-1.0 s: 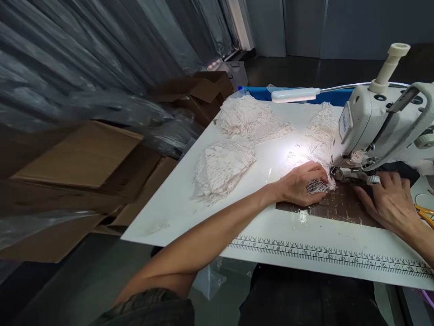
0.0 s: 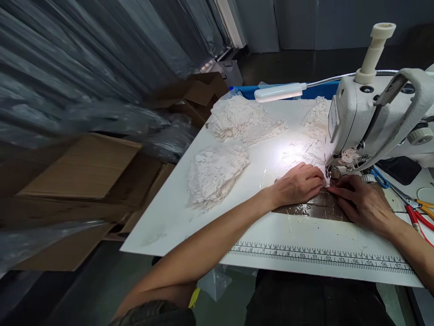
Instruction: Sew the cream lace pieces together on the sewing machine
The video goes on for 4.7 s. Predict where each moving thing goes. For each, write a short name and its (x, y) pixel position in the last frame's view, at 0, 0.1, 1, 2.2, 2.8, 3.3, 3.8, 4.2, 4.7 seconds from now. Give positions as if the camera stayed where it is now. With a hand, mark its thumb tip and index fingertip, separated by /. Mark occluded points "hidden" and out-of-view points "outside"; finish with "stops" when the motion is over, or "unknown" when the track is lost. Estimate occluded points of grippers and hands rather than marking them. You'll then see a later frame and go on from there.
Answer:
cream lace piece: (315, 165) (315, 164) (316, 164) (312, 161) (312, 159) (311, 157) (312, 168) (312, 159) (308, 167)
left hand: (323, 184)/(321, 187) (324, 184)/(321, 187) (324, 184)/(321, 189) (321, 189)/(321, 185) (322, 189)/(323, 178) (323, 189)/(324, 175) (319, 164)/(322, 164) (330, 128)/(328, 129) (305, 154)/(304, 144)
right hand: (338, 195)/(327, 188) (339, 196)/(327, 189) (341, 191)/(328, 183) (338, 193)/(326, 183) (337, 189)/(329, 180) (349, 175)/(343, 180) (345, 188)/(339, 181) stops

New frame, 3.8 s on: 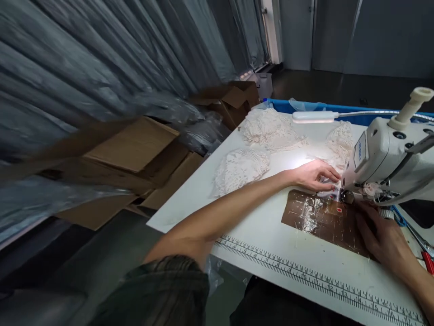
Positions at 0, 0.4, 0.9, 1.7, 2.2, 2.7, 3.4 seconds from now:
cream lace piece: (327, 187) (328, 179) (322, 185) stops
small stack of cream lace: (341, 139) (341, 139) hidden hidden hidden hidden (321, 151)
left hand: (334, 186)/(337, 185) (350, 152)/(347, 152) (322, 173)/(323, 163) (323, 181)/(322, 178) (323, 181)/(323, 176) (321, 181)/(319, 180) (320, 181)/(322, 169)
right hand: (359, 215)/(352, 206) (355, 217)/(347, 206) (356, 216)/(349, 206) (364, 219)/(354, 215) (377, 216)/(377, 217) (330, 138)/(334, 142) (327, 134)/(327, 138)

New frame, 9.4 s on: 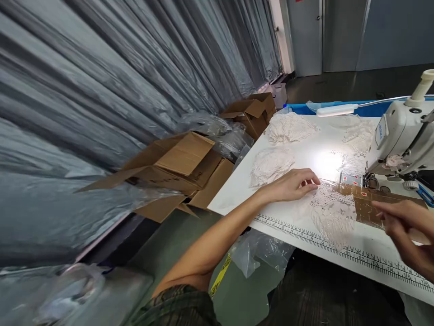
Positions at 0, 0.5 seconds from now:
scalloped cream lace piece: (334, 213) (342, 217)
left hand: (318, 187)/(320, 188) (337, 188)/(337, 187)

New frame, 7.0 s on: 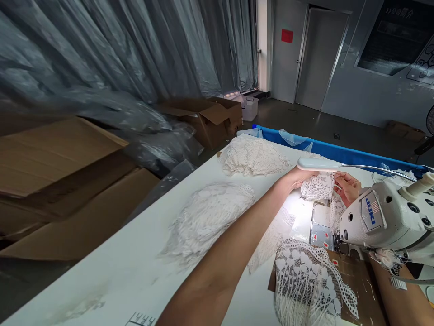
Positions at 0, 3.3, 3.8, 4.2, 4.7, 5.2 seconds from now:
scalloped cream lace piece: (309, 285) (309, 285) (309, 285) (309, 285) (311, 289) (318, 264)
small stack of cream lace: (317, 187) (332, 202) (330, 192) (334, 201) (338, 193) (338, 193)
left hand: (320, 177)/(320, 165) (329, 185)/(330, 182) (327, 207)/(328, 195) (333, 202)/(330, 195) (341, 299)/(342, 289) (337, 284)/(339, 264)

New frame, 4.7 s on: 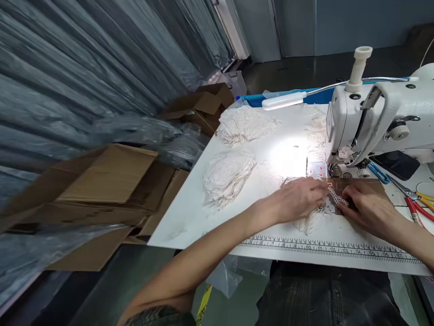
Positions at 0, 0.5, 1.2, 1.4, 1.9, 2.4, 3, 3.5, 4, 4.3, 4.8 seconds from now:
scalloped cream lace piece: (311, 205) (314, 189) (308, 190) (308, 191) (309, 191) (309, 191) (311, 190) (312, 190) (311, 190) (312, 189) (314, 186)
left hand: (325, 201)/(329, 197) (324, 194)/(328, 183) (324, 191)/(323, 190) (322, 189)/(321, 192) (322, 189)/(324, 190) (322, 190)/(324, 191) (322, 189)/(321, 182) (321, 189)/(321, 181) (320, 190)/(322, 180) (321, 189)/(322, 180) (324, 186)/(324, 178)
right hand: (339, 201)/(345, 203) (334, 186)/(336, 183) (331, 190)/(325, 189) (340, 181)/(333, 180) (334, 188)/(323, 179) (340, 192)/(326, 190) (336, 195)/(325, 192) stops

